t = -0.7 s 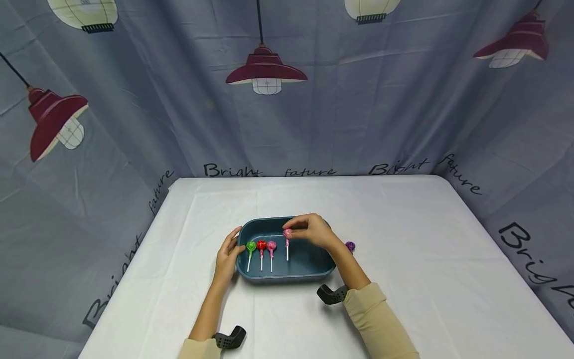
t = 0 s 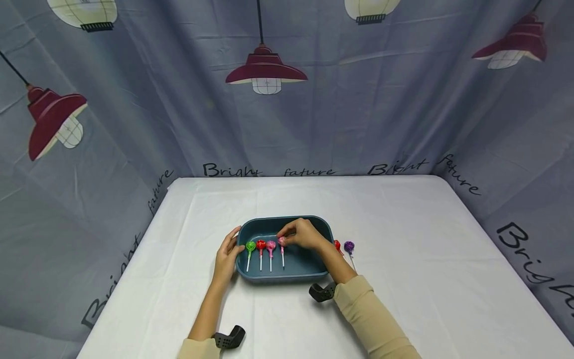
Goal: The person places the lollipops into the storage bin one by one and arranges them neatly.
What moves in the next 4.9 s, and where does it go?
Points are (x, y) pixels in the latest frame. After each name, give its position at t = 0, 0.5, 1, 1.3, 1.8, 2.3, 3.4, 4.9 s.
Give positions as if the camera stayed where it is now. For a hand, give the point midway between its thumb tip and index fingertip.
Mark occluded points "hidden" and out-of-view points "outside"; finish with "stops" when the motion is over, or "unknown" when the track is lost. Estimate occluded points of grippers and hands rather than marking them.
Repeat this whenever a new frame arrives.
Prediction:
purple lollipop: (350, 250) (350, 250) (350, 250) (350, 250) (350, 250) (350, 250) (350, 248) (326, 228)
right hand: (286, 240) (284, 243) (284, 242) (287, 240) (313, 227) (355, 224) (355, 246) (335, 225)

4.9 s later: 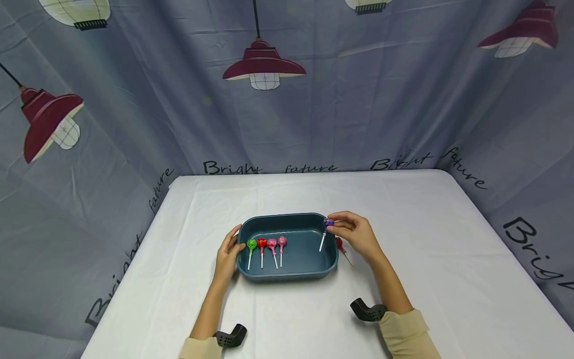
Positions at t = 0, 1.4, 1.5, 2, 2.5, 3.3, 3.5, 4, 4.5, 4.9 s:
purple lollipop: (326, 226) (297, 237) (297, 238) (293, 243) stops
right hand: (336, 223) (305, 233) (304, 234) (302, 239) (298, 239) (299, 233) (303, 225) (343, 211) (348, 231) (344, 240)

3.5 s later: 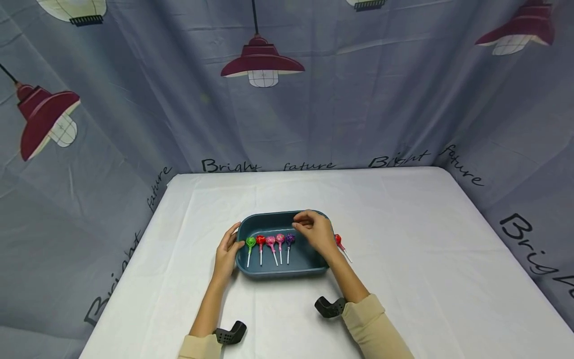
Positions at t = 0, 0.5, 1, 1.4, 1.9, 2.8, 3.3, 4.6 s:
red lollipop: (339, 242) (339, 242) (339, 242) (340, 242) (340, 242) (337, 232) (316, 224) (298, 240)
right hand: (302, 222) (342, 208) (347, 228) (343, 238) (344, 239) (343, 227) (323, 220) (305, 235)

